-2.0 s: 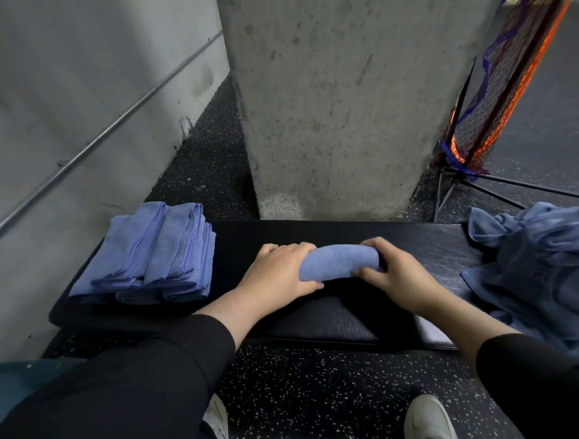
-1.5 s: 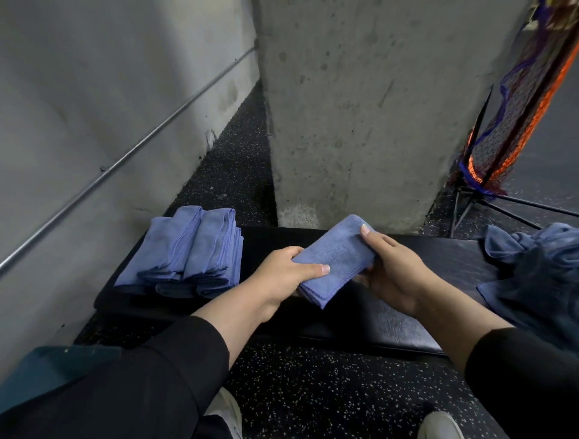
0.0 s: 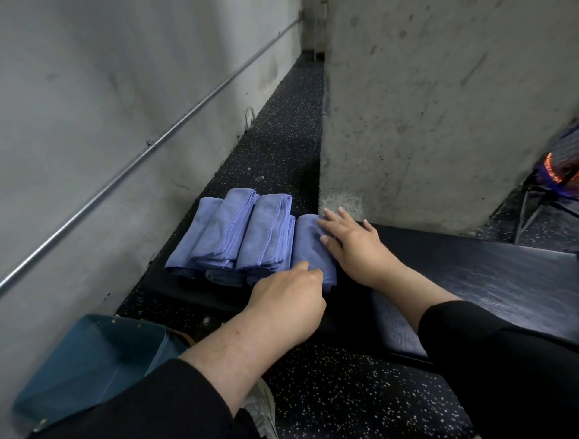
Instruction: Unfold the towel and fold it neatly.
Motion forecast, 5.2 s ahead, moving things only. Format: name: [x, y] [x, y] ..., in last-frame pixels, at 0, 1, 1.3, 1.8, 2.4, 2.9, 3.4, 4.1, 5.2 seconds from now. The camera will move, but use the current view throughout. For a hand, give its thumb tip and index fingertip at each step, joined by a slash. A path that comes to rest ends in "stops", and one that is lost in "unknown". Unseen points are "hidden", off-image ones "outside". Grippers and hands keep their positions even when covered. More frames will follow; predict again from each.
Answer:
blue towel: [313, 249] [343, 253] stops
blue towel with logo: hidden outside outside outside outside [517, 251] [496, 246] [538, 236] [501, 266]
left hand: [313, 289]/[313, 284] outside/[574, 270] outside outside outside/[538, 123] [532, 281]/[516, 204] [485, 190]/[475, 205] [465, 195]/[458, 207] [464, 199]/[481, 190]
right hand: [323, 236]/[317, 219] outside outside outside outside [529, 206]/[571, 232] [508, 213]/[516, 207] outside [513, 308]/[516, 263]

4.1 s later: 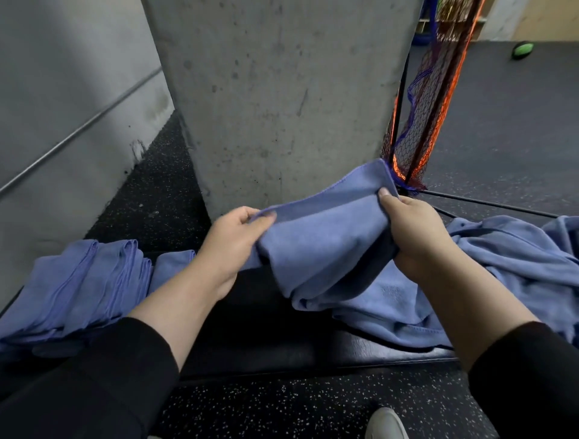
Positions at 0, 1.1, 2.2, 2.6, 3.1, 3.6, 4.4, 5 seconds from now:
blue towel with logo: [326, 243] [296, 275] [264, 269] [277, 276] [318, 282] [324, 289] [277, 280] [277, 255]
crumpled blue towel: [396, 310] [396, 310] [396, 310] [371, 277] [494, 233] [549, 260] hidden hidden
left hand: [274, 217]/[273, 228] [264, 223]/[279, 213] [269, 265]/[260, 271] [296, 307]/[287, 268] [338, 300]/[327, 282] [320, 275]/[319, 288] [237, 222]/[231, 241] [195, 195]/[208, 213]
right hand: [379, 189]/[366, 208] [334, 303]/[338, 263] [344, 281]/[356, 242] [350, 299]/[353, 286] [472, 224]/[475, 208] [471, 239]/[483, 228] [282, 241]/[283, 242] [348, 215]/[338, 213]

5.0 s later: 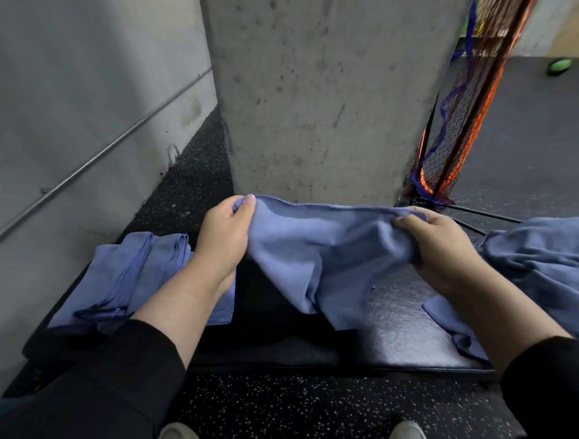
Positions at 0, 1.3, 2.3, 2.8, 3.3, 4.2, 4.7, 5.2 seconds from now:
blue towel with logo: [324, 253] [339, 271] [345, 282] [348, 277] [341, 289] [339, 297] [339, 303] [337, 299]
left hand: [252, 196]/[263, 212] [290, 234]/[297, 239] [297, 249]/[307, 249] [286, 235]/[293, 242] [286, 264]/[294, 265] [278, 296]/[279, 279] [299, 355]/[293, 326] [317, 350]/[305, 337]
right hand: [390, 221]/[380, 219] [370, 251]/[372, 261] [377, 257]/[373, 263] [390, 243]/[382, 247] [387, 265]/[386, 273] [396, 306]/[406, 293] [403, 358]/[399, 345] [400, 328]/[405, 328]

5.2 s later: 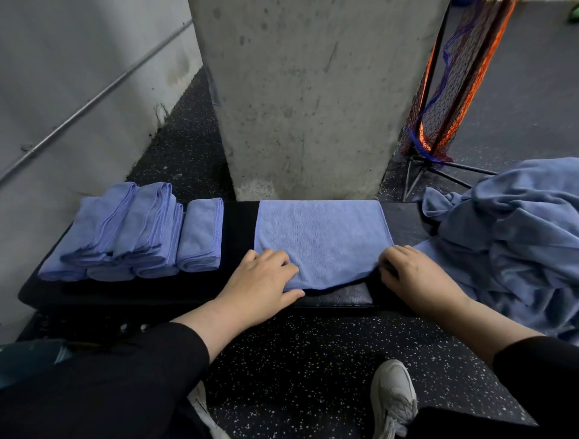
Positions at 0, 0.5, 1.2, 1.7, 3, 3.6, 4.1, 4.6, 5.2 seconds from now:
blue towel with logo: [322, 244] [322, 235] [323, 242] [328, 257] [325, 269] [327, 253] [320, 277] [324, 270] [322, 270]
left hand: [302, 290]/[291, 280] [258, 247]/[267, 236] [269, 241]/[257, 257] [257, 247]/[259, 256] [263, 237]/[255, 245] [279, 200]/[279, 213] [269, 234]/[266, 244] [251, 197]/[256, 207] [261, 201]/[259, 210]
right hand: [383, 271]/[388, 270] [391, 268]/[373, 242] [384, 248]/[392, 256] [392, 235]/[401, 252] [387, 247]/[393, 252] [378, 205]/[377, 218] [376, 244]/[376, 253] [392, 204]/[388, 213] [386, 207]/[384, 218]

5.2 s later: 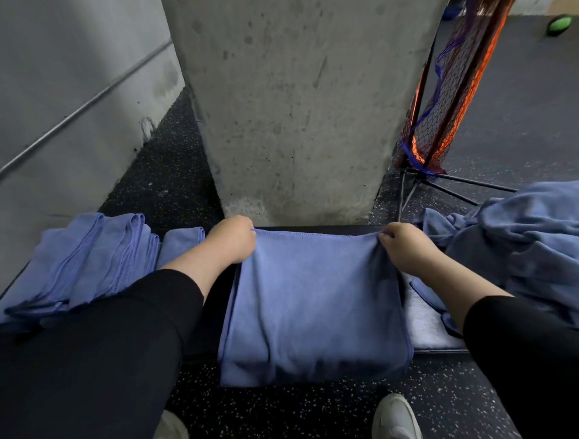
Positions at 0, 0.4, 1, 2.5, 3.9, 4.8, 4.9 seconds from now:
blue towel with logo: [317, 306] [318, 305] [319, 301] [332, 259] [316, 283] [313, 266] [314, 266]
left hand: [247, 228]/[245, 238] [247, 229]/[253, 227] [263, 224]/[262, 230] [196, 144]/[204, 155] [294, 273]/[291, 246] [284, 296]/[284, 301] [273, 285]/[271, 293]
right hand: [384, 233]/[383, 245] [365, 236]/[375, 232] [367, 236]/[377, 232] [469, 142]/[449, 155] [337, 273]/[338, 252] [337, 298]/[348, 296] [337, 315]/[345, 297]

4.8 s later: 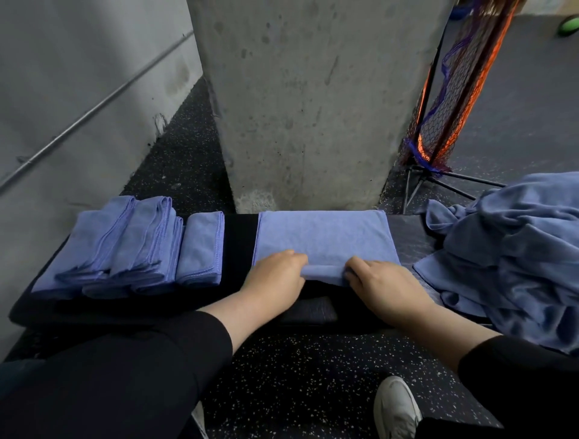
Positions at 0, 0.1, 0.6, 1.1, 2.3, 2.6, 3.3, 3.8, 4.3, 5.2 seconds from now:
blue towel with logo: [324, 246] [325, 247] [324, 249] [327, 272] [327, 262] [329, 262] [320, 259] [319, 257] [321, 249] [320, 259]
left hand: [297, 273]/[298, 276] [287, 263]/[286, 269] [263, 252]/[243, 257] [257, 242]/[249, 247] [315, 264]/[311, 235] [311, 255]/[304, 230] [293, 274]/[292, 266] [301, 293]/[305, 267] [302, 297]/[296, 285] [290, 230]/[284, 240]
right hand: [345, 276]/[356, 274] [345, 291]/[352, 276] [399, 270]/[400, 274] [396, 255]/[411, 262] [335, 270]/[341, 241] [347, 265]/[349, 255] [343, 243]/[319, 229] [339, 314]/[330, 292] [349, 276]/[354, 278] [344, 240]/[352, 253]

